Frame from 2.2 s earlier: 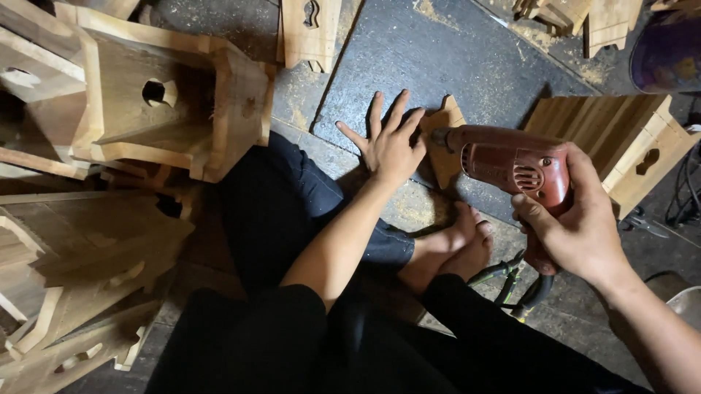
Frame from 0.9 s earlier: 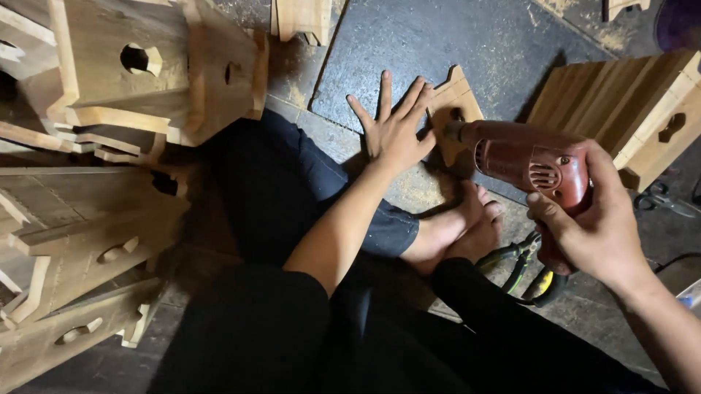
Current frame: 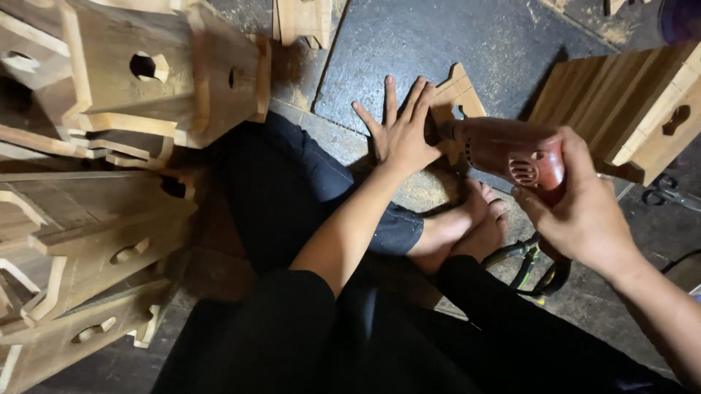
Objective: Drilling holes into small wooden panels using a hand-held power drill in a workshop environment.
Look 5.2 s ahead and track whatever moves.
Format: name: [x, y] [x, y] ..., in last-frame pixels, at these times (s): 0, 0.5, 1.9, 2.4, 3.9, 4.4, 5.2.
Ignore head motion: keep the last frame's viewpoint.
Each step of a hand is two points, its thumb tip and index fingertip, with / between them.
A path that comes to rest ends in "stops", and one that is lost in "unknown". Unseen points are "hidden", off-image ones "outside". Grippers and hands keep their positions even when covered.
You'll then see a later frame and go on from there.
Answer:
red power drill: [515, 156] [588, 168] [556, 195] [548, 190] [533, 139] [513, 136] [543, 154]
left hand: [449, 151]/[430, 82] [435, 139]/[464, 94] [449, 148]/[436, 96] [449, 153]/[435, 99] [420, 114]/[423, 95] [423, 129]/[422, 96] [434, 135]/[426, 89]
right hand: [521, 199]/[540, 130] [583, 203]/[623, 170] [563, 224]/[595, 176] [555, 223]/[588, 171] [536, 177]/[564, 115] [518, 175]/[540, 111] [545, 196]/[578, 130]

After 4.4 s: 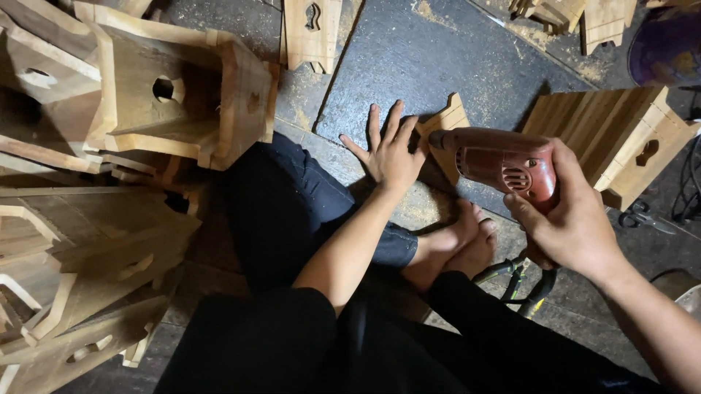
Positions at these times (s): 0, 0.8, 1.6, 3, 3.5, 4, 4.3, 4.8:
red power drill: [506, 164] [533, 182] [518, 195] outside [665, 263] outside outside outside
small wooden panel with cutout: [446, 137] [451, 140] [451, 140] [449, 130] [333, 32] [319, 42] stops
small wooden panel with cutout: [647, 152] [647, 152] [647, 152] [647, 152] [647, 152] [673, 148] [644, 124] [437, 105]
left hand: [418, 151]/[418, 121] [429, 157]/[422, 115] [437, 161]/[421, 117] [448, 134]/[434, 103] [395, 35]/outside outside/[672, 103] [627, 179]/[643, 101] [444, 148]/[446, 89]
right hand: [511, 200]/[530, 142] [535, 220]/[564, 160] [522, 229]/[546, 169] outside [657, 299]/outside outside outside outside

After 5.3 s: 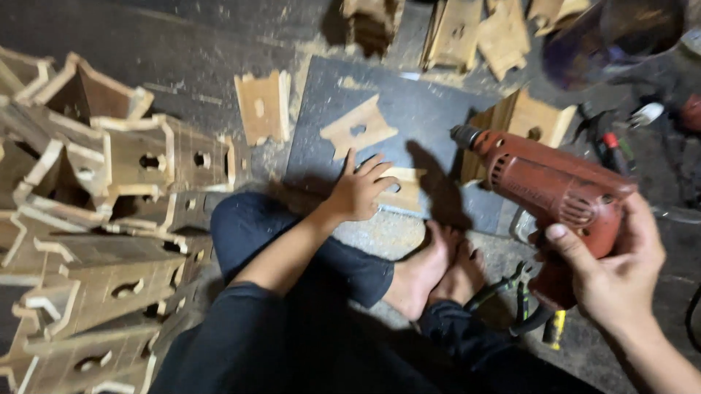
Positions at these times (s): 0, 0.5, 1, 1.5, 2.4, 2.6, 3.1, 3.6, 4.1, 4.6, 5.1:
red power drill: [559, 195] [487, 212] [463, 214] [454, 210] [452, 195] [438, 177] [416, 173] [411, 173] [406, 170] [413, 173] [439, 193]
small wooden panel with cutout: [394, 188] [400, 172] [400, 173] [401, 171] [405, 173] [399, 170] [397, 170] [397, 170] [397, 171] [398, 177] [401, 179]
left hand: [367, 193]/[393, 180] [397, 194]/[394, 166] [404, 197]/[387, 159] [407, 200]/[386, 159] [413, 205]/[384, 159] [376, 175]/[369, 157] [375, 180]/[373, 162] [378, 183]/[373, 163] [378, 186]/[373, 163] [390, 194]/[370, 161] [391, 200]/[381, 165]
right hand: [554, 224]/[596, 179] [496, 243]/[521, 198] [475, 238]/[490, 207] [464, 241]/[477, 193] [466, 228]/[471, 181] [446, 203]/[456, 165] [422, 194]/[429, 157] [416, 193]/[421, 157] [413, 196]/[412, 157] [423, 204]/[425, 157] [445, 216]/[454, 176]

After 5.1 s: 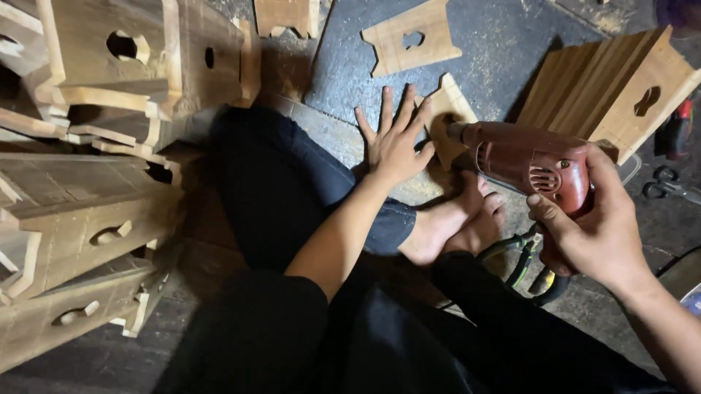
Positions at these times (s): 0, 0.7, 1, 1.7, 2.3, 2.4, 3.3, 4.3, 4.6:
red power drill: [532, 165] [519, 166] [513, 165] [600, 156] [585, 172] [579, 176] [535, 178] [546, 167] [531, 124]
left hand: [432, 145]/[431, 98] [429, 142]/[429, 99] [431, 148]/[430, 99] [428, 143]/[455, 99] [425, 141]/[446, 108] [434, 141]/[449, 103] [441, 146]/[444, 96] [441, 148]/[440, 96] [421, 107]/[423, 83]
right hand: [536, 196]/[560, 146] [524, 200]/[545, 149] [517, 205]/[533, 150] [587, 195]/[639, 149] [582, 209]/[624, 157] [578, 212]/[618, 157] [540, 211]/[575, 157] [552, 203]/[578, 147] [532, 160]/[564, 104]

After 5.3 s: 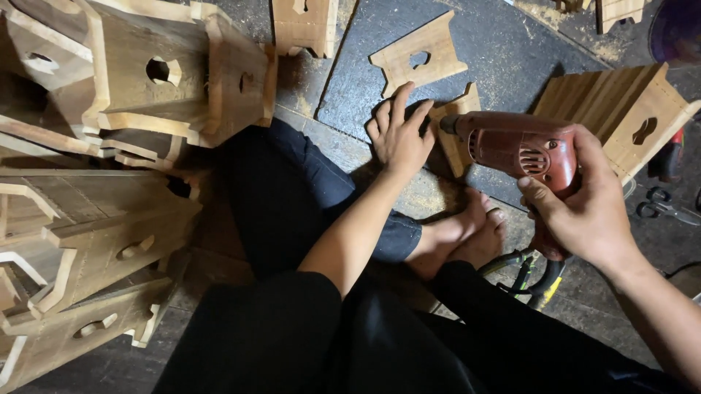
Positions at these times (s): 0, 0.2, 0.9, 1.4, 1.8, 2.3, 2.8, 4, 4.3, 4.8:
red power drill: [524, 150] [515, 150] [541, 163] [537, 180] [532, 179] [521, 183] [592, 194] [633, 224] [634, 226] [603, 222]
small wooden panel with cutout: [456, 129] [456, 129] [460, 133] [464, 132] [464, 131] [467, 134] [466, 135] outside [306, 1] [306, 1]
small wooden panel with cutout: [419, 59] [419, 59] [419, 59] [419, 59] [419, 59] [419, 59] [419, 59] [419, 59] [430, 68] [437, 127]
left hand: [429, 128]/[433, 105] [427, 134]/[432, 105] [440, 145]/[434, 106] [442, 148]/[436, 107] [443, 152]/[436, 107] [449, 162]/[438, 108] [450, 159]/[446, 107] [363, 5]/outside [448, 109]/[452, 51] [422, 153]/[454, 133]
right hand: [525, 180]/[549, 131] [517, 185]/[535, 133] [542, 198]/[573, 139] [542, 211]/[571, 159] [535, 216]/[566, 157] [525, 227]/[542, 157] [594, 233]/[635, 183] [629, 262]/[688, 215] [628, 262]/[684, 216] [601, 257]/[648, 211]

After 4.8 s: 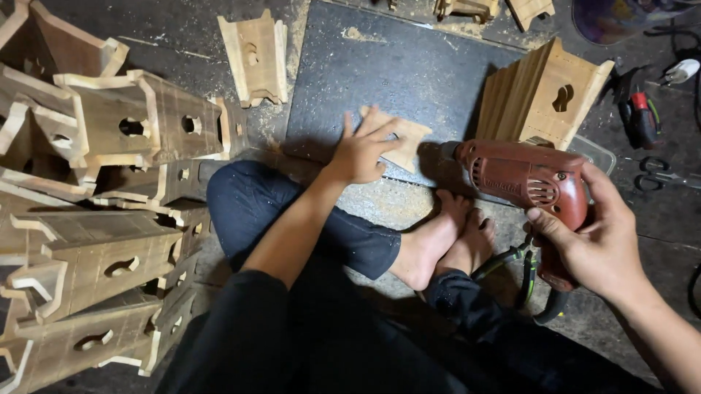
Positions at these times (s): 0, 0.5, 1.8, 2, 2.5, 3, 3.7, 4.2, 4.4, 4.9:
red power drill: [528, 181] [492, 183] [449, 176] [447, 175] [455, 139] [418, 138] [396, 145] [413, 142] [433, 145] [440, 159]
left hand: [380, 163]/[404, 140] [397, 168]/[375, 128] [414, 181]/[372, 127] [412, 182]/[373, 128] [380, 151]/[359, 123] [371, 152]/[367, 128] [388, 155]/[369, 129] [390, 163]/[367, 127] [387, 162]/[374, 129] [393, 162]/[372, 128]
right hand: [534, 213]/[565, 161] [500, 212]/[521, 163] [462, 215]/[468, 148] [462, 211]/[465, 149] [468, 175]/[480, 121] [426, 163]/[433, 116] [414, 177]/[414, 115] [431, 179]/[425, 121] [442, 174]/[451, 123] [450, 185]/[461, 134]

